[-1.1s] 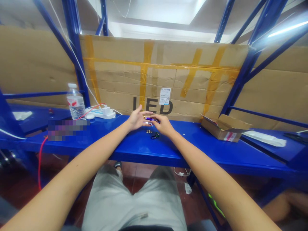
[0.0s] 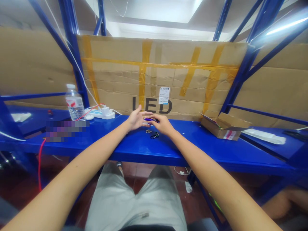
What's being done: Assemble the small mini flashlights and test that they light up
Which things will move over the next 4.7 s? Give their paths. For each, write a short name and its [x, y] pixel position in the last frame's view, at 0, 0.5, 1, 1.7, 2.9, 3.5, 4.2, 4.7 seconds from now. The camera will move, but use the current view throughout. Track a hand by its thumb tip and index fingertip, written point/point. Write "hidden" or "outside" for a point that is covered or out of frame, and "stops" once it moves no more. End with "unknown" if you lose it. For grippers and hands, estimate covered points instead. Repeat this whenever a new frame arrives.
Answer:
small green and black flashlight part: hidden [126, 133] [126, 132] [125, 130] [149, 120] [158, 121] [154, 125] [153, 125]
left hand: [142, 104]/[153, 114] [148, 122]/[147, 120] [143, 126]/[141, 125] [133, 128]/[132, 123] [149, 124]/[149, 117] [147, 131]/[152, 128] [140, 128]/[145, 130] [141, 130]/[142, 130]
right hand: [150, 121]/[147, 119] [153, 123]/[153, 120] [153, 127]/[151, 129] [157, 123]/[156, 125] [151, 122]/[152, 125] [158, 119]/[158, 121] [155, 126]/[154, 126] [154, 126]/[154, 126]

